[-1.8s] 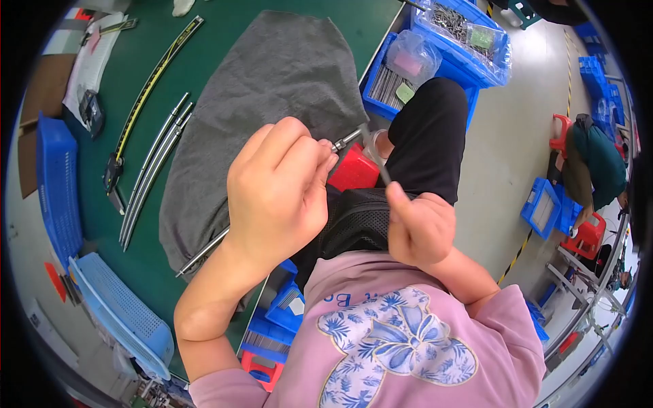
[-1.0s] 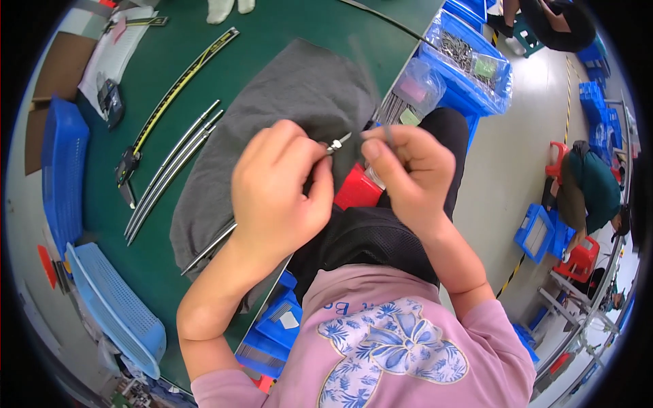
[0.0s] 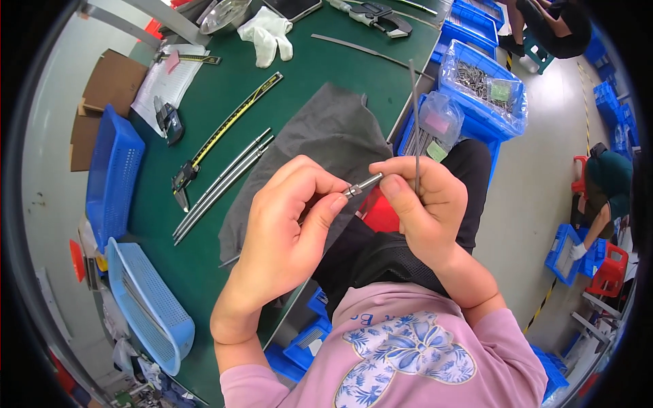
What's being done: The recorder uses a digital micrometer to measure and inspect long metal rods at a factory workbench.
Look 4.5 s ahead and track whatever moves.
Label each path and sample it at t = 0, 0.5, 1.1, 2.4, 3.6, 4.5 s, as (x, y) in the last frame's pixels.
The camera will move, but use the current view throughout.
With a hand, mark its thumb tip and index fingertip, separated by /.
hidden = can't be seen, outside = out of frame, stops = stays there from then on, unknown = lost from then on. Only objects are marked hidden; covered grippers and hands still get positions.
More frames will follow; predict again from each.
long steel rod with collars: (302, 219) (288, 229) (174, 217) (293, 200) (314, 200) (316, 205)
small flat metal file: (416, 138) (414, 159) (332, 179) (387, 138) (380, 177) (371, 165)
left hand: (338, 201)/(338, 193) (334, 205)/(335, 200) (54, 184)/(54, 176) (329, 185)/(322, 182) (363, 182)/(361, 177) (363, 184)/(360, 183)
right hand: (381, 180)/(377, 167) (388, 179)/(375, 176) (344, 212)/(312, 233) (384, 148)/(387, 174) (389, 204)/(386, 222) (384, 195)/(381, 214)

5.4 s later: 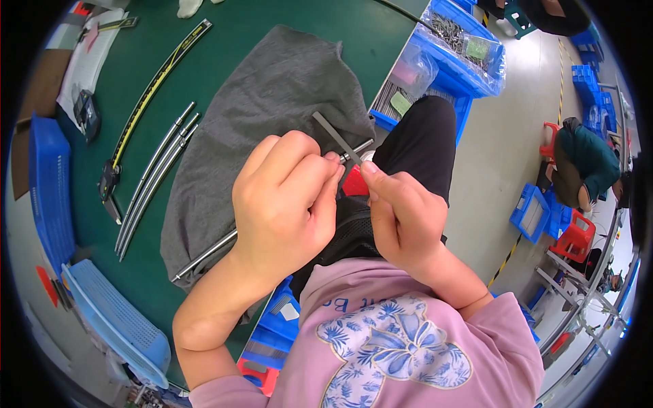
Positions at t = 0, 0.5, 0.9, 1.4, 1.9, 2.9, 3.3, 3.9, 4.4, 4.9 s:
small flat metal file: (345, 146) (342, 134) (353, 155) (334, 129) (353, 161) (348, 151) (340, 145) (337, 140) (379, 165) (361, 175)
right hand: (381, 189)/(370, 166) (383, 199)/(363, 160) (384, 207)/(368, 174) (371, 196)/(356, 160) (382, 216)/(369, 184) (392, 223)/(373, 180) (378, 203)/(363, 175) (372, 200)/(358, 172) (401, 218)/(396, 186) (396, 224)/(379, 196)

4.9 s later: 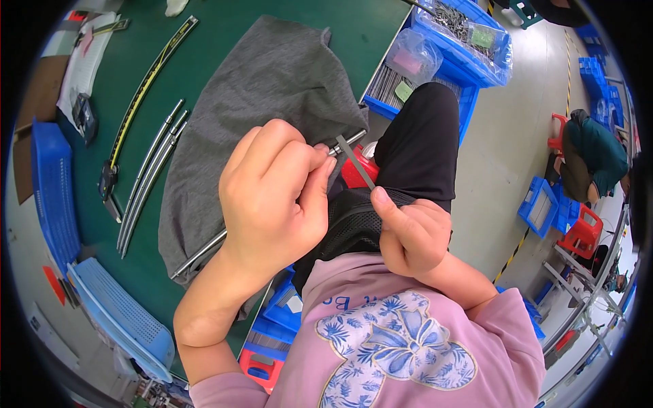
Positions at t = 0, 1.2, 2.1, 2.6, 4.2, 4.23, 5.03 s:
long steel rod with collars: (267, 198) (253, 222) (258, 211) (265, 205) stops
small flat metal file: (359, 167) (313, 151) (305, 143) (346, 123) (344, 133) stops
left hand: (319, 164)/(315, 164) (306, 173)/(302, 176) (304, 171)/(296, 177) (330, 157)/(324, 159) (326, 166)/(320, 169) stops
right hand: (397, 219)/(378, 190) (344, 196)/(331, 166) (339, 188)/(326, 161) (374, 181)/(358, 151) (395, 198)/(365, 167) (395, 202)/(367, 172) (379, 196)/(361, 166)

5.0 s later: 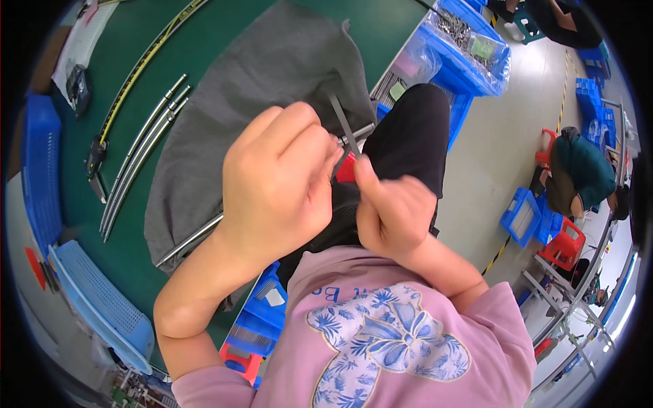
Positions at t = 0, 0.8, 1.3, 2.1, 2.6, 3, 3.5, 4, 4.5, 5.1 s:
small flat metal file: (347, 130) (333, 118) (369, 179) (359, 177) (357, 172) (346, 131) (383, 129) (348, 150) (350, 161) (333, 124)
right hand: (373, 192)/(360, 159) (366, 190)/(354, 157) (395, 221)/(385, 198) (384, 226)/(377, 198) (385, 223)/(376, 193) (390, 194)/(378, 158) (417, 173)/(406, 144) (382, 208)/(370, 178) (379, 209)/(364, 182) (371, 197)/(354, 161)

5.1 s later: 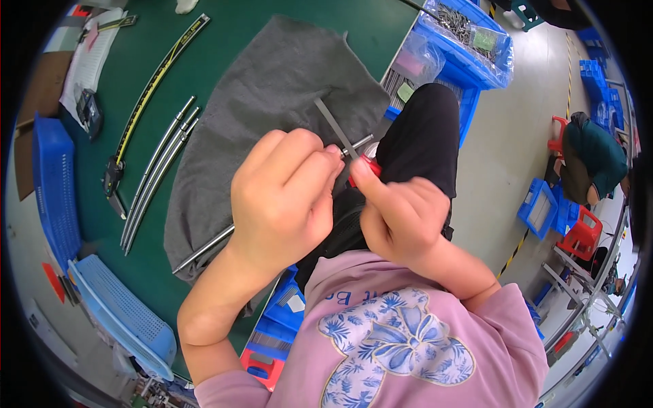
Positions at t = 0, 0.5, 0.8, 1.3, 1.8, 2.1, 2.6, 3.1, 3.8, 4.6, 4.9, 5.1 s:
small flat metal file: (340, 133) (349, 145) (355, 154) (347, 144) (333, 132) (335, 131) (353, 154) (342, 133) (356, 155) (338, 137) (346, 143) (358, 162)
right hand: (382, 201)/(362, 167) (386, 203)/(370, 173) (392, 206)/(373, 178) (394, 208)/(372, 172) (379, 193)/(359, 164) (373, 182)/(356, 161) (373, 188)/(363, 172) (370, 180)/(357, 162) (391, 200)/(371, 176) (395, 212)/(370, 175) (409, 218)/(381, 183) (410, 222)/(382, 190)

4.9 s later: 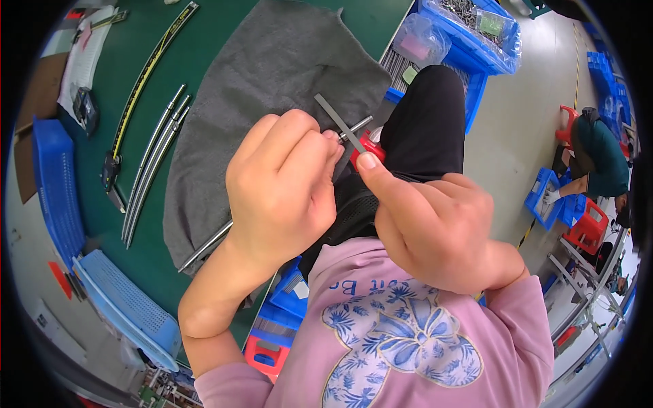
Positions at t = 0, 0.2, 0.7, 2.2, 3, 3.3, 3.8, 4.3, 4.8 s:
small flat metal file: (344, 128) (358, 147) (353, 139) (365, 158) (358, 138) (358, 140) (338, 113) (385, 162) (375, 163)
right hand: (413, 205)/(381, 169) (414, 210)/(383, 176) (378, 176)/(362, 159) (405, 205)/(383, 185) (388, 187)/(367, 160) (392, 183)/(370, 160) (383, 174)/(360, 155) (405, 198)/(395, 187) (407, 205)/(393, 187)

